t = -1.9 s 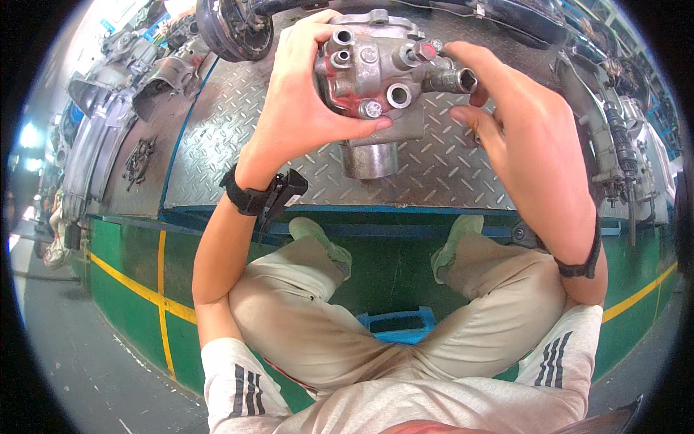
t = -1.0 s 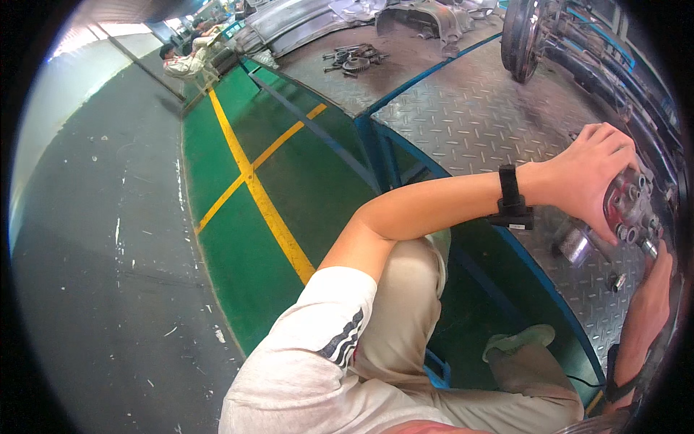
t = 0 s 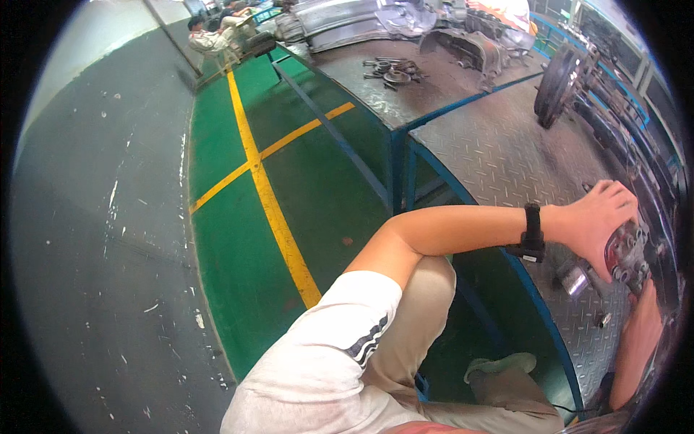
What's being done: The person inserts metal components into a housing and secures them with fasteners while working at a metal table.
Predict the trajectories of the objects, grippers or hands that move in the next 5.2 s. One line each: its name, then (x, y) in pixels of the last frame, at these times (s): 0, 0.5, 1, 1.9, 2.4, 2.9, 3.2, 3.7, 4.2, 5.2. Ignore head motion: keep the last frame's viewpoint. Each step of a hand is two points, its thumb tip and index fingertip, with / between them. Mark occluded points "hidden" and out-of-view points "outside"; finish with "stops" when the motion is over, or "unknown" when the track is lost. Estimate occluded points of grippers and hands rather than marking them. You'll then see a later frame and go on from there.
gray metal pump housing: (626, 256) (624, 252) (619, 249) (621, 247) (621, 245) (623, 247) (623, 246) (620, 245) (621, 245) (615, 245)
chrome socket: (636, 285) (634, 286) (628, 296) (624, 279) (624, 276) (625, 277) (625, 277) (623, 278) (624, 274) (626, 280)
left hand: (602, 281)/(631, 228) (603, 275)/(636, 220) (604, 262)/(637, 217) (609, 264)/(635, 212) (609, 263)/(634, 213) (610, 263)/(635, 217) (608, 261)/(634, 217) (608, 261)/(636, 214) (607, 263)/(637, 217) (601, 268)/(636, 214)
right hand: (640, 303)/(650, 281) (632, 297)/(644, 280) (624, 307)/(636, 287) (621, 292)/(636, 271) (622, 289)/(633, 271) (621, 289)/(637, 272) (621, 294)/(636, 275) (618, 292)/(635, 277) (616, 290)/(636, 273) (620, 289)/(637, 267)

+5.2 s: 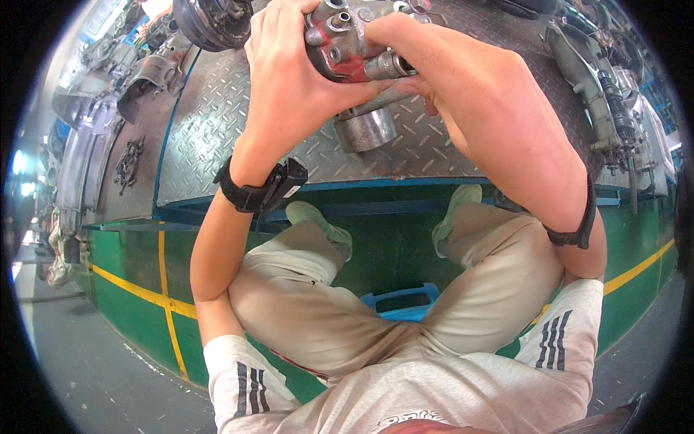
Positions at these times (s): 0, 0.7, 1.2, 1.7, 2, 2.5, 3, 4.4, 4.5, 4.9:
gray metal pump housing: (352, 52) (335, 27) (338, 26) (335, 23) (330, 20) (336, 26) (338, 30) (356, 45) (359, 44) (353, 45)
chrome socket: (388, 66) hidden hidden hidden hidden hidden hidden (431, 2) outside (430, 1)
left hand: (379, 85)/outside (332, 69)/(289, 2) (334, 59)/outside (328, 55)/(292, 1) (323, 54)/(292, 1) (331, 62)/(297, 4) (347, 75)/(312, 7) (376, 81)/(317, 1) (377, 82)/(320, 1) (381, 82)/outside
right hand: (402, 82)/(374, 37) (387, 94)/(386, 65) (386, 95)/(393, 75) (375, 96)/(384, 67) (372, 94)/(384, 68) (365, 100)/(379, 75) (391, 101)/(389, 71) (448, 15)/outside (451, 17)/outside (441, 6)/outside

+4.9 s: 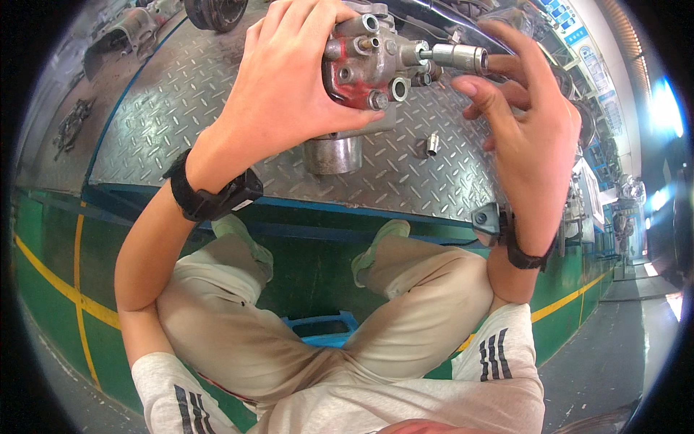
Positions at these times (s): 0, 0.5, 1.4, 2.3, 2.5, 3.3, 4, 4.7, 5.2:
gray metal pump housing: (369, 68) (368, 69) (371, 72) (358, 74) (365, 73) (353, 95) (354, 93) (373, 90) (368, 93)
chrome socket: (459, 58) (457, 52) (459, 58) (460, 58) (471, 51) (450, 39) (429, 29) (443, 33) (431, 32)
left hand: (377, 111)/(367, 15) (376, 109)/(368, 17) (355, 100)/(365, 12) (344, 104)/(352, 17) (349, 106)/(366, 19) (360, 38)/(366, 11) (373, 51)/(374, 16) (398, 50)/(397, 11) (382, 54)/(399, 10)
right hand: (468, 66)/(475, 43) (456, 64)/(459, 44) (451, 66)/(468, 52) (481, 76)/(494, 58) (481, 62)/(494, 60) (424, 71)/(436, 65) (416, 69)/(427, 61) (423, 68)/(432, 56) (425, 66)/(432, 52)

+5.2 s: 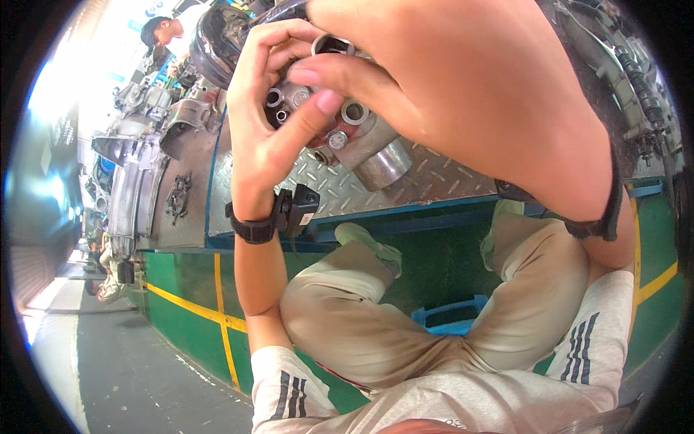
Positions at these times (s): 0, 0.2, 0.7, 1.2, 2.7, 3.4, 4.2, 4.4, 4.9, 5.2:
gray metal pump housing: (345, 122) (344, 121) (344, 120) (343, 123) (343, 115) (314, 127) (322, 123) (313, 126) (327, 104) (329, 101)
chrome socket: (332, 48) (341, 52) (327, 68) (332, 55) hidden hidden hidden hidden hidden hidden
bolt with red-marked head: hidden hidden hidden hidden (337, 29) (333, 91) (315, 75) (320, 77) (339, 64) (348, 45)
left hand: (334, 82)/(319, 34) (341, 87)/(324, 43) (332, 94)/(324, 51) (343, 98)/(321, 45) (251, 53)/(323, 39) (267, 104)/(282, 58) (274, 92)/(294, 41) (294, 107)/(295, 45) (327, 100)/(295, 40) (338, 104)/(284, 46)
right hand: (352, 81)/(351, 61) (351, 80)/(350, 60) (352, 82)/(348, 62) (351, 80)/(344, 60) (376, 39)/(352, 10) (363, 87)/(324, 70) (345, 63)/(298, 59) (346, 74)/(317, 63) (351, 80)/(329, 49) (352, 58)/(342, 37)

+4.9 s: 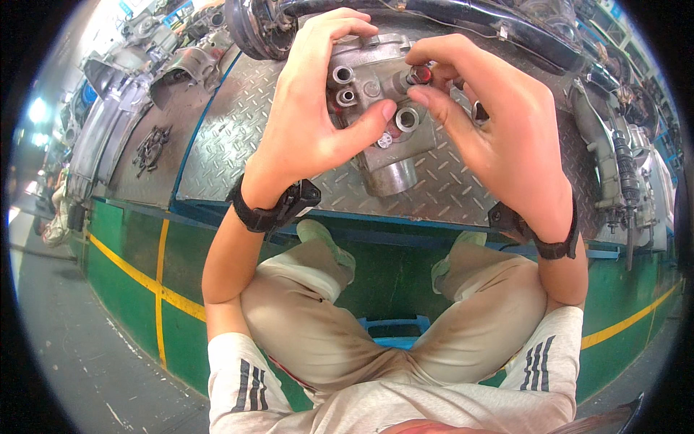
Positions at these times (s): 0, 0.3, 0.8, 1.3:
bolt with red-marked head: (419, 75) (437, 63) (363, 66) hidden
left hand: (379, 99)/(379, 32) (385, 106)/(363, 32) (386, 112)/(363, 39) (389, 113)/(363, 34)
right hand: (418, 92)/(420, 58) (432, 75)/(439, 56) (383, 77)/(363, 53) (383, 73)/(370, 59)

